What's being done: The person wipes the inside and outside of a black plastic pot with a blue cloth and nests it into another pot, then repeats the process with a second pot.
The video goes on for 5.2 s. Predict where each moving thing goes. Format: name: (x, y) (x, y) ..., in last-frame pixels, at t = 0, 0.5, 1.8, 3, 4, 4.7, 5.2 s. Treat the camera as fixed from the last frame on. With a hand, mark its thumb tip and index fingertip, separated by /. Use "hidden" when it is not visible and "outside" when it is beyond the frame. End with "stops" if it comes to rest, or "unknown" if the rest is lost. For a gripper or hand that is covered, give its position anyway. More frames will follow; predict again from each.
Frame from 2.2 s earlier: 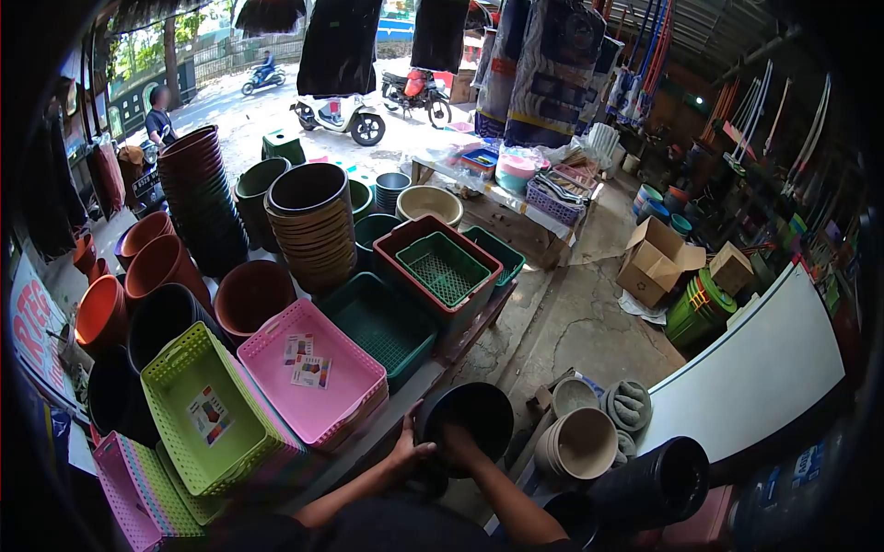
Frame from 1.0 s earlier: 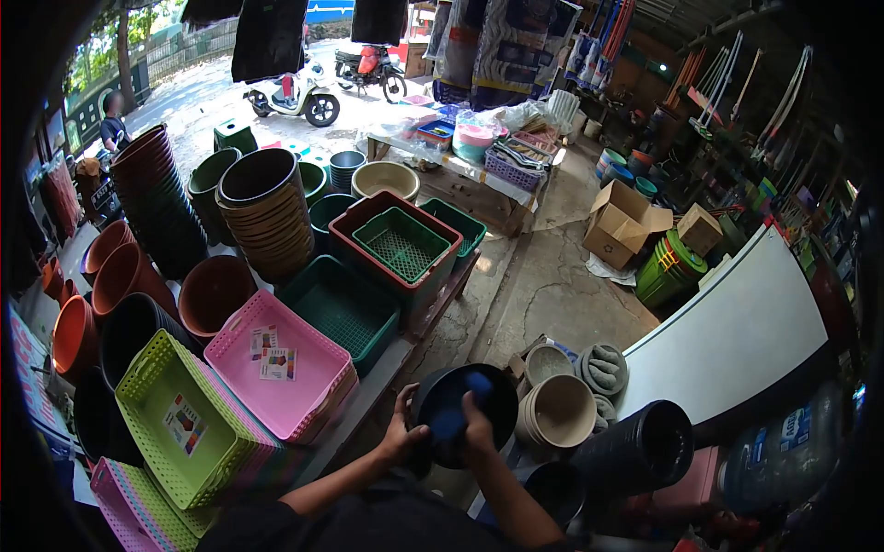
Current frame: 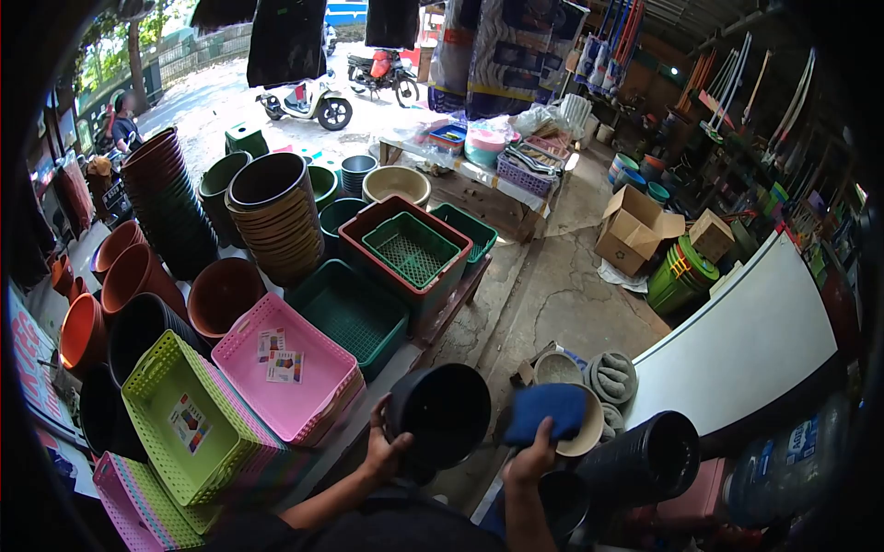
blue cloth: (543, 413) (446, 457) (496, 387) (498, 410) (628, 550) outside (451, 487)
black ribbed plastic pot: (439, 415) (451, 417) (440, 415) (454, 418) (586, 481) (555, 502) (552, 505)
left hand: (413, 442)/(391, 395) (426, 437)/(410, 400) (373, 385)/(403, 401) (430, 420)/(438, 423) (559, 519)/(567, 514) (522, 532)/(528, 520) (422, 482)/(425, 472)
right hand: (539, 419)/(526, 406) (465, 470)/(451, 449) (494, 394)/(472, 393) (494, 417)/(473, 414) outside/(640, 551) outside (463, 491)/(458, 485)

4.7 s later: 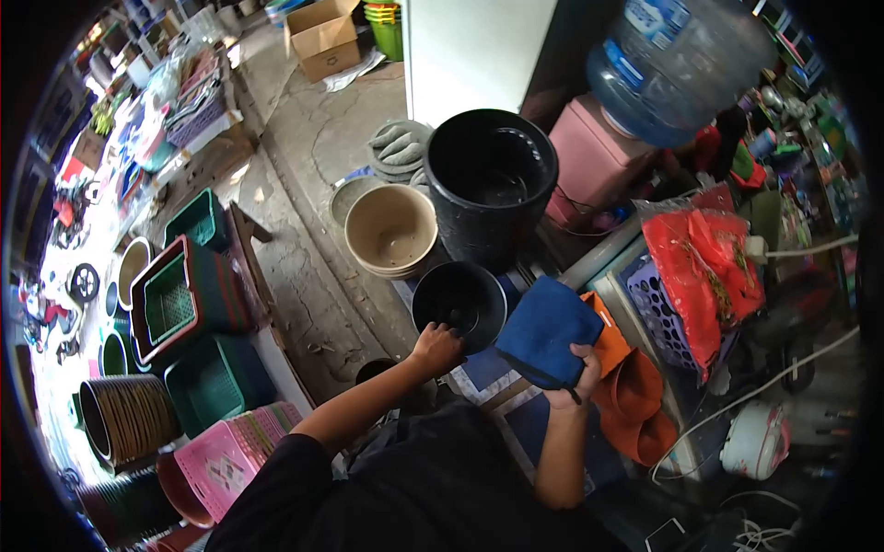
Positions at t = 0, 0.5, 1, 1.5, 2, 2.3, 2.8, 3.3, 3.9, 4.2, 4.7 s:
blue cloth: (548, 333) (376, 398) (409, 399) (407, 383) (409, 382) (409, 383) (408, 386) (403, 389) (399, 378) (397, 379) (393, 383)
black ribbed plastic pot: (377, 375) (377, 375) (377, 375) (374, 381) (376, 383) (377, 383) (375, 381) (375, 381) (372, 378) (372, 378) (359, 389)
left hand: (464, 365)/(456, 349) (365, 414)/(357, 406) (372, 415)/(369, 417) (366, 396)/(362, 403) (367, 398)/(363, 404) (369, 399)/(365, 404) (364, 397)/(363, 402) (365, 397)/(363, 402) (365, 399)/(362, 400) (368, 399)/(364, 400) (339, 398)/(343, 389)
right hand: (572, 348)/(560, 323) (384, 392)/(381, 387) (400, 388)/(410, 382) (393, 373)/(404, 364) (394, 372)/(405, 366) (397, 372)/(406, 368) (398, 372)/(405, 369) (397, 376)/(402, 371) (395, 369)/(394, 359) (393, 371)/(391, 359) (383, 369)/(383, 362)

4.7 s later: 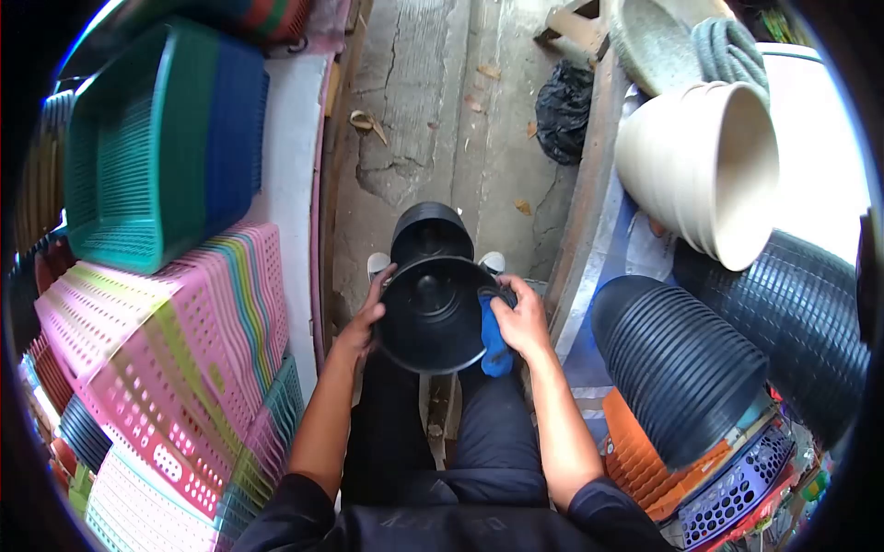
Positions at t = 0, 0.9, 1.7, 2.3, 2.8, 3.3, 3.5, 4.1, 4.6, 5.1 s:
blue cloth: (495, 335) hidden hidden hidden hidden hidden hidden outside hidden hidden
left hand: (387, 308)/(390, 267) outside unknown
right hand: (495, 299)/(500, 283) outside outside outside unknown

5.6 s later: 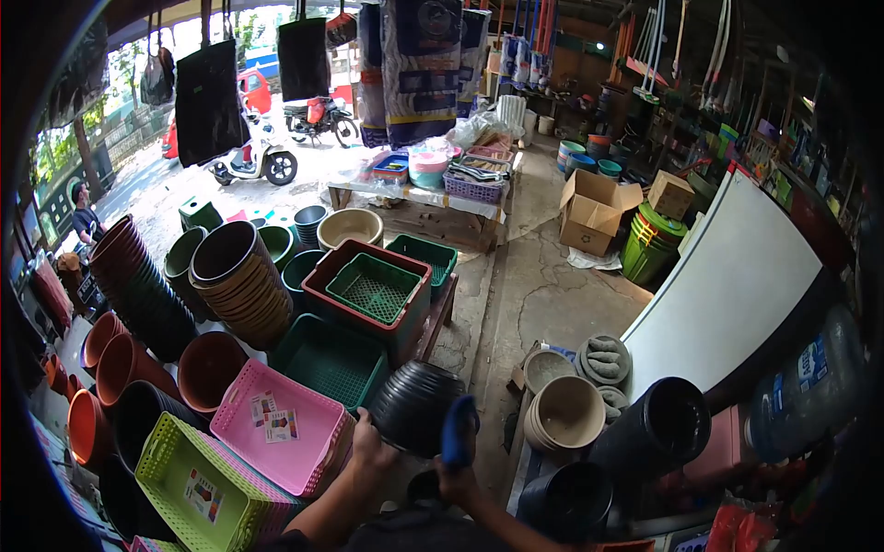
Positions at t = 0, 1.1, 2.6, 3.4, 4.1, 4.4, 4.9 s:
blue cloth: (457, 431) (486, 438) outside (540, 518) (452, 512) (444, 499) (445, 498)
black ribbed plastic pot: (417, 410) (454, 438) (578, 494) stops
left hand: (362, 404)/(401, 395) (447, 428)/(466, 433) (542, 528)/(549, 517) (462, 520)/(470, 510) (401, 514)/(395, 512) (408, 489)/(404, 486) (412, 482)/(409, 480)
right hand: (443, 465)/(452, 437) (498, 458)/(522, 428) outside (556, 526)/(546, 514) (455, 512)/(454, 512) (452, 499)/(457, 493) (453, 497)/(459, 493)

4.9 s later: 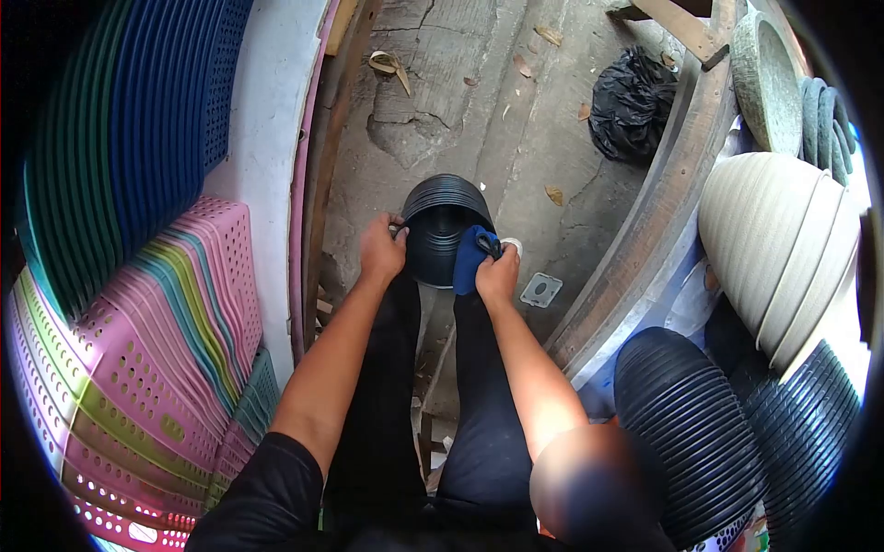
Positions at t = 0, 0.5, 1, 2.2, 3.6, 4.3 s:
blue cloth: (474, 258) (473, 260) (476, 291) hidden hidden hidden
black ribbed plastic pot: (447, 237) (447, 238) (448, 270) outside hidden hidden
left hand: (403, 230)/(396, 223) (405, 229)/(399, 220) (413, 248)/(402, 233) unknown
right hand: (489, 259)/(504, 247) (491, 261)/(504, 251) (497, 290)/(507, 272) outside unknown

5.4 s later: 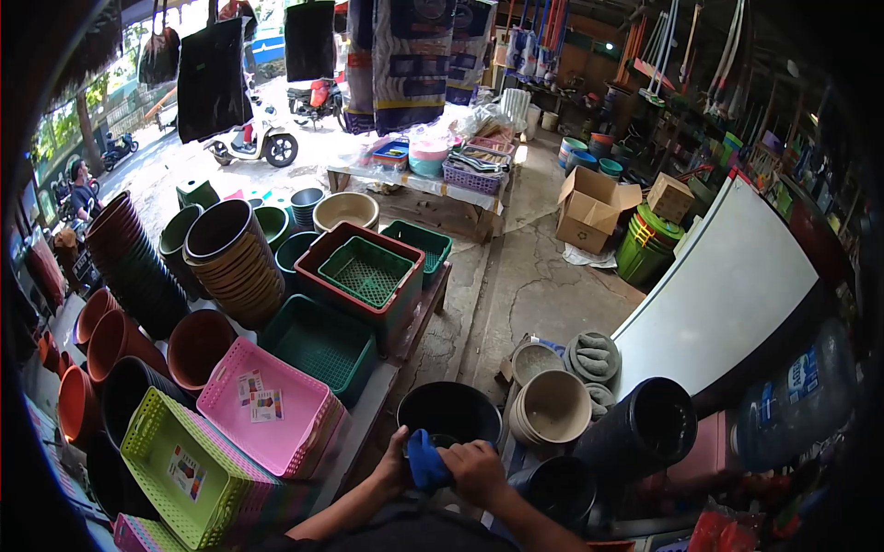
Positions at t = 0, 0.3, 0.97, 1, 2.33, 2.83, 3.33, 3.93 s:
blue cloth: (425, 461) (451, 469) (439, 459) (440, 459) (503, 414) (513, 414) (583, 489) outside
black ribbed plastic pot: (449, 425) (447, 440) (441, 469) (442, 469) (445, 433) (470, 448) (533, 457) (570, 490)
left hand: (403, 432)/(414, 430) (420, 476)/(433, 448) (405, 425)/(423, 439) (403, 426)/(424, 439) (401, 414)/(418, 418) (459, 446)/(460, 441) (523, 462)/(522, 456) (541, 526)/(551, 519)
right hand: (449, 475)/(440, 451) (470, 468)/(456, 456) (436, 496)/(417, 459) (439, 491)/(421, 452) (465, 446)/(478, 421) (510, 431)/(507, 421) (587, 504)/(586, 489) outside

